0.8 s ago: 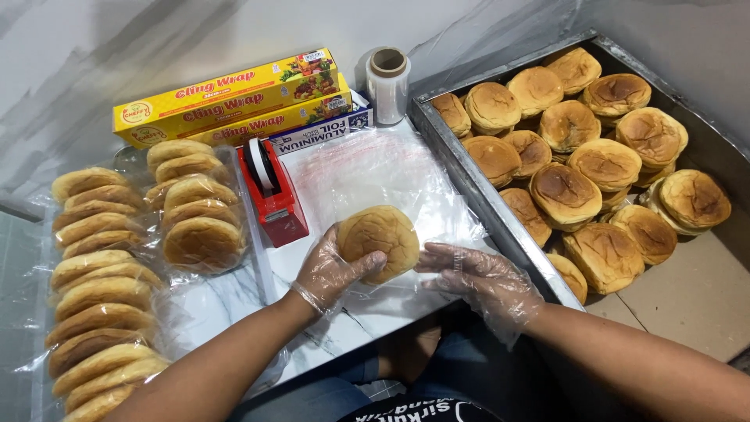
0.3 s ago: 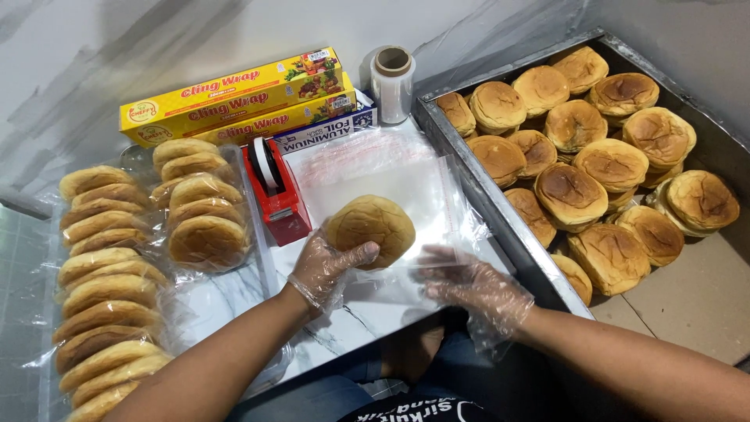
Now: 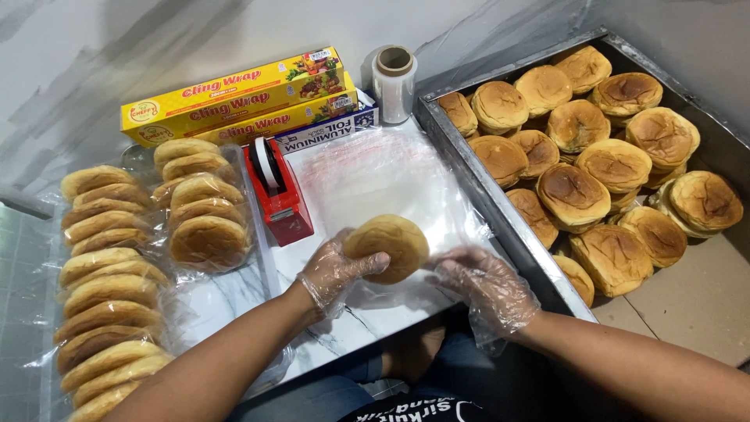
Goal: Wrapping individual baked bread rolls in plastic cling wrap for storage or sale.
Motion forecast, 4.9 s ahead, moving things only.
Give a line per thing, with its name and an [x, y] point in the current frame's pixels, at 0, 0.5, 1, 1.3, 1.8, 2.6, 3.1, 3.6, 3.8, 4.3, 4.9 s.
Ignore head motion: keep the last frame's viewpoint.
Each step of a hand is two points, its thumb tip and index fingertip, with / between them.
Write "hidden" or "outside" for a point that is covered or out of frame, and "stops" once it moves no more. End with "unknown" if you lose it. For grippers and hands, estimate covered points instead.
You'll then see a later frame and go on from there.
round golden bread roll: [386, 249] [440, 268] [430, 264] [423, 259] [419, 246] [415, 263] [416, 269] stops
clear plastic bag: [395, 260] [434, 261] [425, 256] [422, 250] [420, 254] [416, 257] [416, 265] [417, 267] [415, 269] stops
left hand: [390, 258]/[374, 237] [388, 268]/[371, 219] [373, 234]/[376, 237] [367, 233]/[369, 233] [385, 260]/[373, 228] [382, 247]/[374, 264] [384, 273]/[374, 280] [384, 276]/[369, 278] [389, 278]/[369, 271] [375, 275]/[364, 251] [383, 254]/[368, 243]
right hand: [431, 262]/[430, 250] [474, 248]/[472, 242] [465, 246]/[463, 240] [466, 234]/[467, 228] [464, 242]/[467, 236] [458, 246]/[467, 254] [450, 261]/[457, 249] [462, 272]/[453, 246] [457, 277]/[448, 253] [454, 280]/[447, 255] [433, 302]/[419, 281]

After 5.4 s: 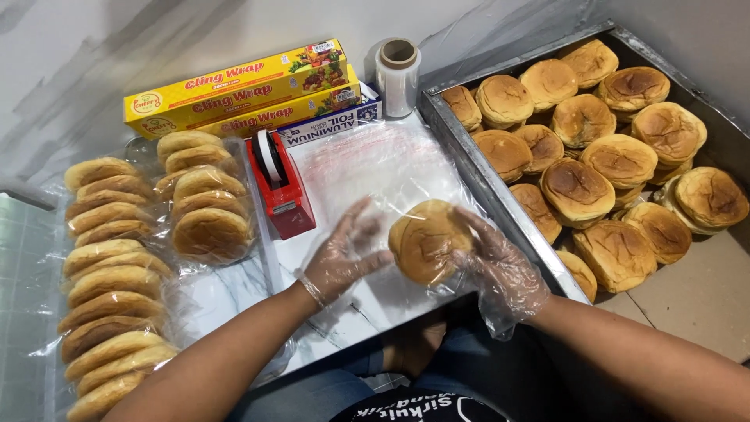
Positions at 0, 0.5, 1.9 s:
round golden bread roll: [430, 243] [405, 282] [402, 284]
clear plastic bag: [425, 239] [405, 282] [402, 284]
left hand: [395, 258]/[366, 199] [409, 290]/[412, 261] [404, 293]/[405, 255]
right hand: [449, 250]/[454, 206] [420, 303]/[416, 238] [434, 296]/[426, 243]

